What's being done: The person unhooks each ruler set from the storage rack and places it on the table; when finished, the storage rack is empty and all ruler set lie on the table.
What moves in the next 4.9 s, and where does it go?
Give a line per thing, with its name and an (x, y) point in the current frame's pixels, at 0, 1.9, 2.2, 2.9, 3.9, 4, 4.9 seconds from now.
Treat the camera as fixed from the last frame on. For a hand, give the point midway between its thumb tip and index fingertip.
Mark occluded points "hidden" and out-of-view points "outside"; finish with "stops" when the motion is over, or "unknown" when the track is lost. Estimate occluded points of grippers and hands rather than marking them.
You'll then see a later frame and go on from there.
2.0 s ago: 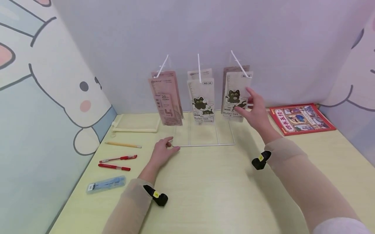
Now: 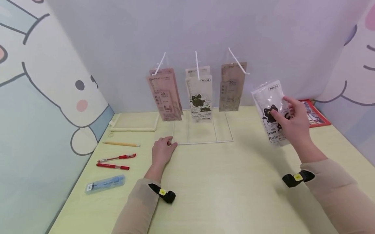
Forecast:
white black-cat ruler set: (274, 113) hidden (340, 155) (344, 159) stops
brownish 20 cm ruler set: (232, 87) (232, 87) (232, 87) (232, 87) (232, 88) (234, 89) (246, 99)

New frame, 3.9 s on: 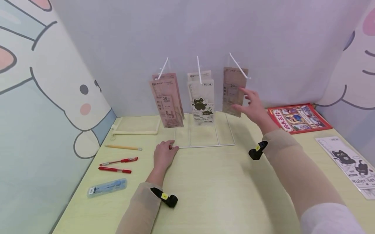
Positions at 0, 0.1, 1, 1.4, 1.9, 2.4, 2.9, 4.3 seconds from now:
brownish 20 cm ruler set: (234, 92) (236, 93) (248, 103) (251, 107) (256, 112) (263, 115) (276, 124) (306, 165)
right hand: (238, 95) (240, 95) (253, 96) (255, 99) (261, 105) (268, 106) (282, 113) (306, 153)

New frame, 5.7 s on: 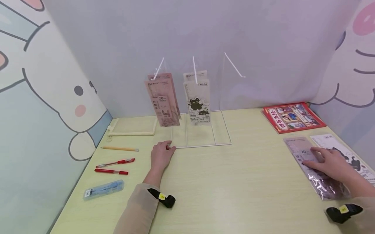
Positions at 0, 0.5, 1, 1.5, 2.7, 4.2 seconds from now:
white black-cat ruler set: (197, 103) (197, 103) (197, 103) (197, 103) (197, 102) (213, 112)
right hand: (314, 156) (316, 158) (309, 148) (266, 131) (202, 113) (219, 113)

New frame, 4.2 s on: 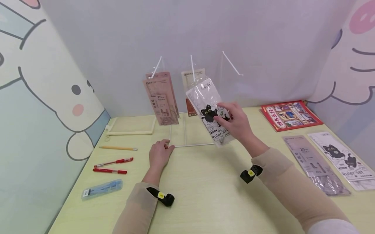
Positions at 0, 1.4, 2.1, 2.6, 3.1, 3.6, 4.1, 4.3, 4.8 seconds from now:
white black-cat ruler set: (211, 111) (240, 128) (262, 141) (270, 152) (274, 161) (282, 165) (283, 168) (282, 157) (282, 157)
right hand: (218, 111) (246, 124) (267, 136) (272, 146) (275, 155) (282, 159) (283, 161) (281, 157) (235, 134)

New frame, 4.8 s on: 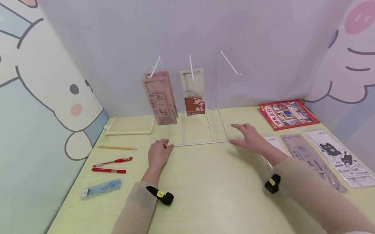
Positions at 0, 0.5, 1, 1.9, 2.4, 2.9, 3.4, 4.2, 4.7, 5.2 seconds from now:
red and white ruler set: (193, 92) (193, 92) (194, 92) (198, 96) (202, 100) (206, 107) (206, 113) (210, 115) (221, 120) (235, 129)
right hand: (233, 134) (206, 111) (194, 100) (199, 101) (205, 102) (210, 109) (210, 115) (215, 118) (228, 119) (240, 126)

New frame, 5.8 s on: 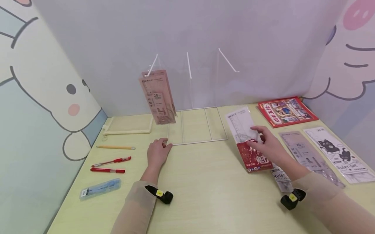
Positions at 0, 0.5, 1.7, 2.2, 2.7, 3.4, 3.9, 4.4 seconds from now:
red and white ruler set: (248, 140) (251, 152) (250, 162) (250, 162) (246, 155) stops
pink 20 cm ruler set: (158, 99) (158, 99) (158, 99) (158, 99) (158, 99) (158, 99) (158, 99) (169, 101)
right hand: (252, 134) (251, 143) (248, 159) (248, 156) (219, 138) (168, 115) (163, 110) (174, 104)

